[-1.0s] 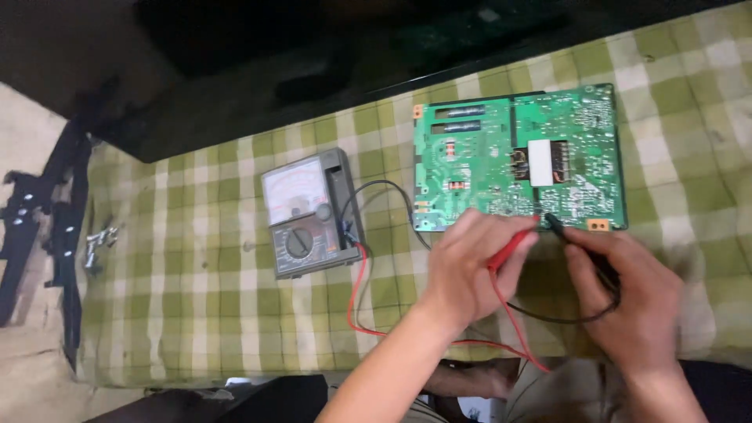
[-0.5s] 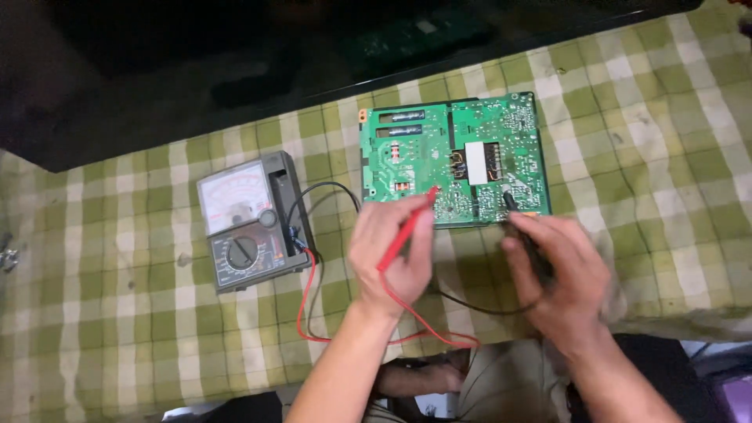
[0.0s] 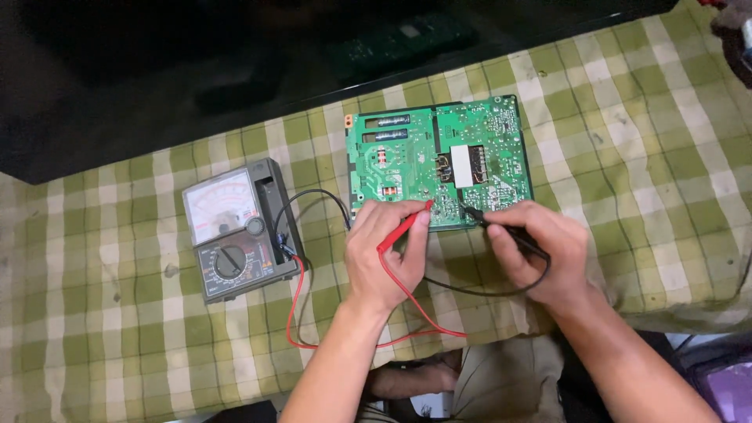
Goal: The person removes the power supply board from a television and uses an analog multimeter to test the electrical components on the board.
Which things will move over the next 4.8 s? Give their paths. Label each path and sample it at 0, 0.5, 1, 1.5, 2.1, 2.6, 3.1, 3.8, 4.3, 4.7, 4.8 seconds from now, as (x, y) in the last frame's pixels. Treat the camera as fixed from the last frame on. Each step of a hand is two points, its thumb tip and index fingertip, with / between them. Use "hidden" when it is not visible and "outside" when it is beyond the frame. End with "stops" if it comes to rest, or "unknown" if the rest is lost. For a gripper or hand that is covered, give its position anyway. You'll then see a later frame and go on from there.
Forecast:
red multimeter probe: (402, 228) (413, 233) (407, 229) (413, 227) (416, 229) (416, 230) (415, 229) (420, 225) stops
black multimeter probe: (493, 226) (496, 228) (491, 222) (488, 219) (486, 219) stops
left hand: (425, 213)/(427, 213) (435, 221)/(438, 220) (428, 215)/(431, 213) (431, 214)/(434, 209) (434, 216)/(437, 211) (436, 217)/(438, 212) (430, 213)/(435, 207) stops
right hand: (486, 222)/(481, 219) (480, 217)/(474, 218) (478, 217)/(471, 214) (474, 215)/(466, 212) (474, 215)/(465, 213) (473, 216)/(463, 213) (474, 213)/(466, 206) (468, 212)/(459, 204) stops

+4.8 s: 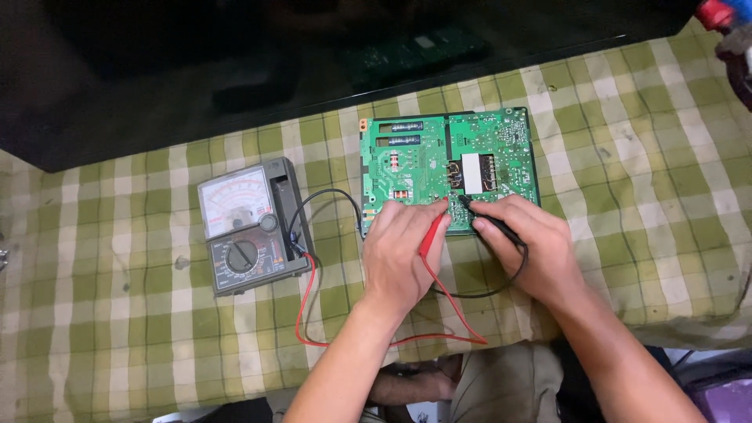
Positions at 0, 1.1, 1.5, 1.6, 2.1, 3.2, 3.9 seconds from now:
red multimeter probe: (432, 231) (374, 181) (380, 214) (390, 210) (388, 200) (405, 216) (414, 219)
black multimeter probe: (492, 221) (506, 237) (491, 241) (492, 242) (484, 226) (494, 224) (494, 222)
left hand: (449, 218)/(449, 207) (399, 170)/(399, 166) (395, 196)/(406, 191) (401, 194)/(409, 201) (395, 168)/(406, 178) (435, 203)/(429, 206) (441, 209)/(435, 212)
right hand: (477, 217)/(469, 209) (481, 228)/(478, 218) (459, 225)/(473, 255) (466, 238)/(484, 246) (463, 232)/(480, 235) (465, 219)/(462, 220) (466, 217)/(463, 218)

